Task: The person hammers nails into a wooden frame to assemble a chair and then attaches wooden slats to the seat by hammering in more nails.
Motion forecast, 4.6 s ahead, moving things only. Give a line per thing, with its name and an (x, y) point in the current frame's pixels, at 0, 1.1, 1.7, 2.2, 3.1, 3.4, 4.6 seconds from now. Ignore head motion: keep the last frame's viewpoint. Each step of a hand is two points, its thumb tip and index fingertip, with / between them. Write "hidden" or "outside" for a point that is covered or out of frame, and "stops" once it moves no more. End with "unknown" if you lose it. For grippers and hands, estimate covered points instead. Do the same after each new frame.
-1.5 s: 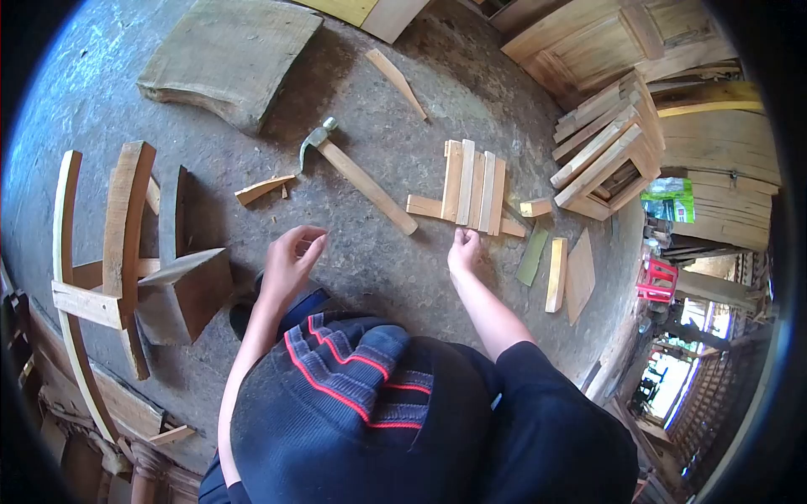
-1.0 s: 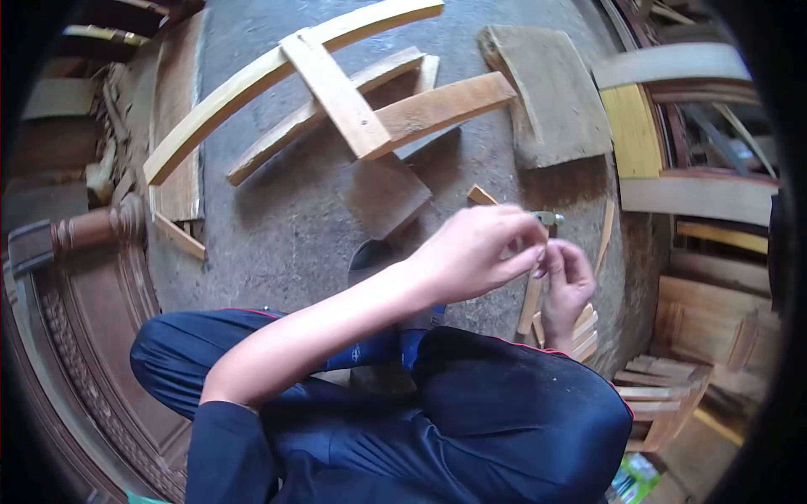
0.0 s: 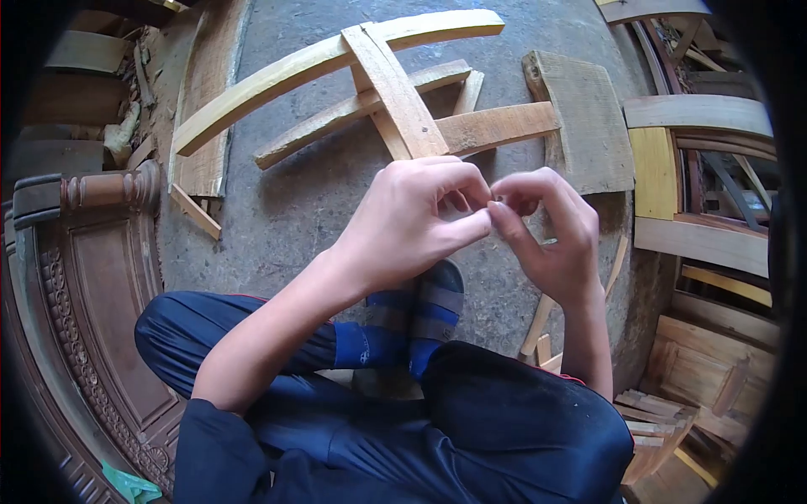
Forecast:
claw hammer with wooden handle: (540, 320) (550, 286) (587, 265) (539, 182) (519, 160) (524, 156) (535, 171)
small metal nail: (492, 204) (431, 133) (436, 137) (436, 141) (437, 139) (439, 141) (444, 160)
left hand: (480, 219)/(480, 205) (426, 145)/(425, 136) (428, 146)/(430, 134) (426, 151)/(429, 139) (431, 151)/(430, 137) (432, 153)/(431, 139) (435, 173)/(437, 159)
right hand: (498, 204)/(499, 181) (537, 278)/(565, 271) (592, 233)/(588, 221) (511, 183)/(517, 157) (491, 163)/(499, 128) (501, 155)/(510, 125) (512, 173)/(520, 140)

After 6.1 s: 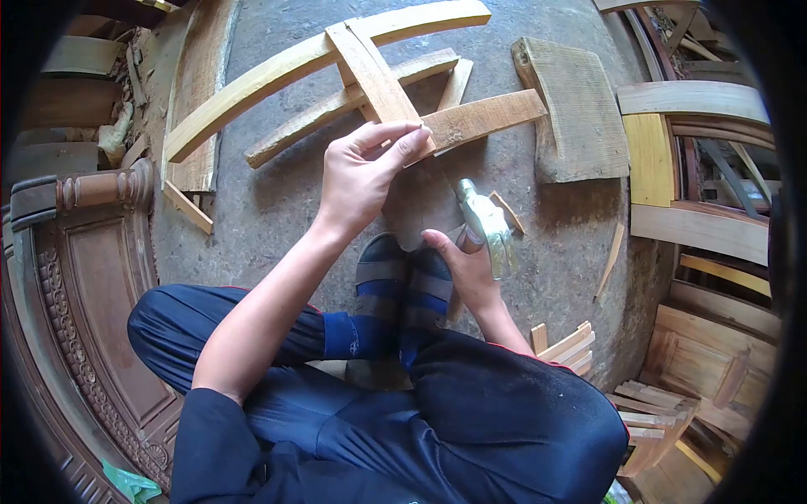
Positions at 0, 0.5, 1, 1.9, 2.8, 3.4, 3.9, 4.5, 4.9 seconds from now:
claw hammer with wooden handle: (469, 246) (466, 236) (463, 224) (464, 220) (513, 186) (491, 123) (494, 124) (484, 128) (487, 121)
small metal nail: (425, 127) (420, 107) (406, 98) (399, 98) (409, 110) (411, 112) (411, 107) (413, 111) (415, 113)
left hand: (417, 140)/(421, 130) (415, 119)/(415, 108) (404, 112)/(405, 98) (394, 110)/(389, 102) (404, 121)/(403, 109) (408, 128)/(406, 115) (407, 118)/(406, 106) (411, 126)/(409, 114) (408, 126)/(411, 113)
right hand: (423, 237)/(460, 204) (416, 222)/(450, 188) (415, 208)/(449, 172) (415, 210)/(455, 169) (493, 171)/(482, 175) (454, 120)/(470, 87) (458, 116)/(473, 86) (452, 125)/(472, 97) (449, 116)/(467, 88)

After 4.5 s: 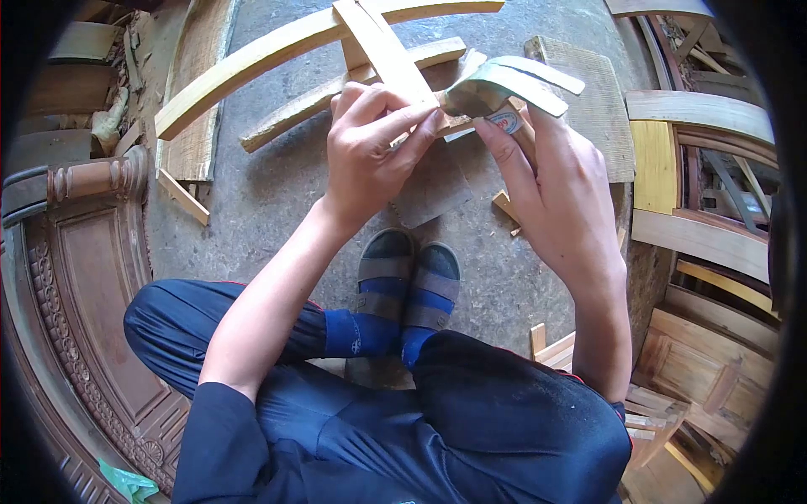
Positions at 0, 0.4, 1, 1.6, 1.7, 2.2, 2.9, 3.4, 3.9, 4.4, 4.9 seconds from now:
claw hammer with wooden handle: (521, 136) (528, 131) (534, 134) (498, 235) (497, 237) (488, 235) (485, 227) (481, 220) (535, 159) (500, 126) (505, 130)
left hand: (436, 125)/(435, 111) (433, 124)/(437, 111) (439, 127)/(439, 116) (441, 139)/(438, 125) (441, 135)/(437, 123) (446, 132)/(438, 129) (441, 120)/(439, 110) stops
right hand: (490, 130)/(508, 101) (491, 122)/(507, 92) (497, 126)/(510, 93) (445, 234)/(484, 202) (445, 238)/(485, 204) (439, 235)/(482, 193) (438, 224)/(478, 179) (429, 212)/(475, 171) (492, 129)/(516, 114) (449, 100)/(463, 82) (455, 104)/(467, 90)

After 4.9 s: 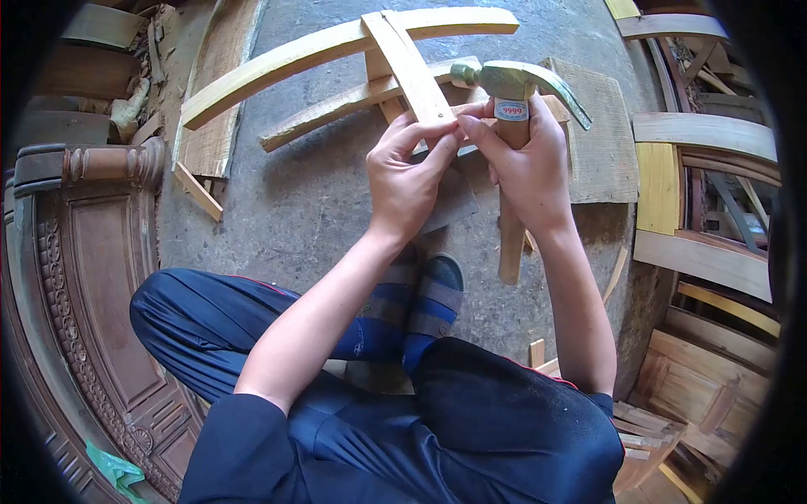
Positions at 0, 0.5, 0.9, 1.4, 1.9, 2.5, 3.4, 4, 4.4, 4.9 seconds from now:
claw hammer with wooden handle: (512, 145) (537, 150) (534, 150) (537, 179) (555, 194) (536, 141) (557, 135) (519, 150) (523, 141) (535, 177)
small metal nail: (458, 122) (454, 122) (454, 124) (450, 124) (441, 119) (448, 110) (449, 108) (445, 112) (450, 111) (444, 117)
left hand: (455, 137)/(455, 124) (456, 136)/(455, 128) (456, 135)/(456, 128) (454, 135)/(453, 127) (447, 124)/(444, 116) (451, 119)/(448, 111) (448, 119)/(446, 111) (445, 118)/(442, 110) (445, 118)/(443, 111) (462, 124)/(407, 73)
right hand: (468, 119)/(479, 107) (509, 126)/(512, 125) (504, 137)/(512, 129) (505, 140)/(511, 142) (533, 157)/(533, 153) (506, 117)/(508, 111) (525, 105)/(524, 100) (492, 127)/(502, 118) (491, 119)/(504, 109) (515, 128)/(518, 145)

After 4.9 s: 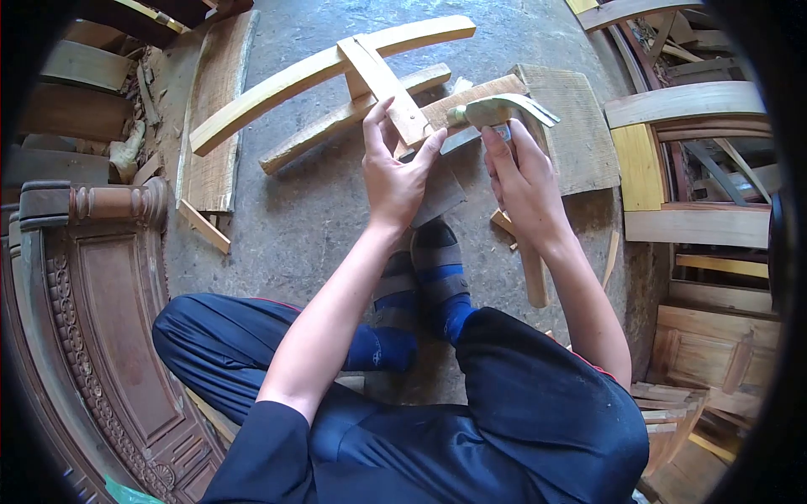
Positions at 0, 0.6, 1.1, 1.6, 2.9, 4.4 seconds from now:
claw hammer with wooden handle: (512, 170) (534, 148) (534, 160) (535, 162) (508, 228) (517, 210)
wooden chair frame with curved rails: (385, 88) (387, 89) (390, 86) (378, 92) (404, 100) (427, 126)
left hand: (444, 135)/(392, 98) (447, 139)/(382, 98) (382, 78)/(418, 92) (368, 81)/(400, 91) (406, 88)/(441, 100) (438, 221)/(401, 157)
right hand: (488, 131)/(493, 146) (516, 92)/(526, 99) (521, 102)/(528, 108) (522, 104)/(528, 105) (513, 176)/(514, 185) (532, 142)/(534, 148)

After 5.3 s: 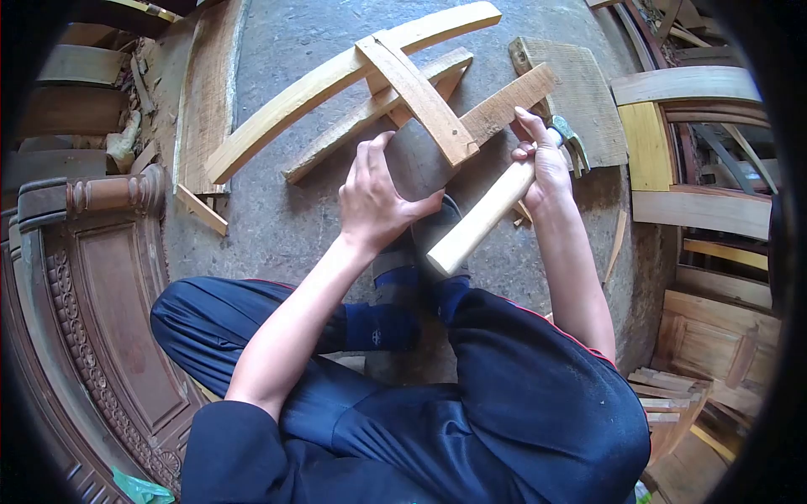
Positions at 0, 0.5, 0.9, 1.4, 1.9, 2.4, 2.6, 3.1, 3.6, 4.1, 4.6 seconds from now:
claw hammer with wooden handle: (511, 186) (509, 186) (503, 192) (504, 191) (524, 210) (541, 199) (573, 207) (606, 197) (662, 182) (685, 182) (669, 174)
dark square wooden block: (416, 160) (415, 158) (419, 159) (423, 177) stops
left hand: (441, 194)/(387, 136) (443, 191)/(388, 133) (446, 187)/(394, 123) (440, 74)/(392, 71) (430, 75)/(394, 72) (424, 73)/(389, 73) (424, 72)/(389, 74) (425, 71)/(389, 72) (423, 71)/(390, 72) (421, 70)/(386, 71) (416, 70)/(382, 70)
right hand: (519, 111)/(526, 119) (520, 106)/(529, 116) (517, 116)/(523, 125) (517, 122)/(519, 128) (565, 154)/(552, 158) (522, 205)/(522, 201) (564, 205)/(556, 184) (619, 198)/(618, 148) (695, 162)/(678, 116) (730, 164)/(698, 103) (691, 150)/(674, 109)

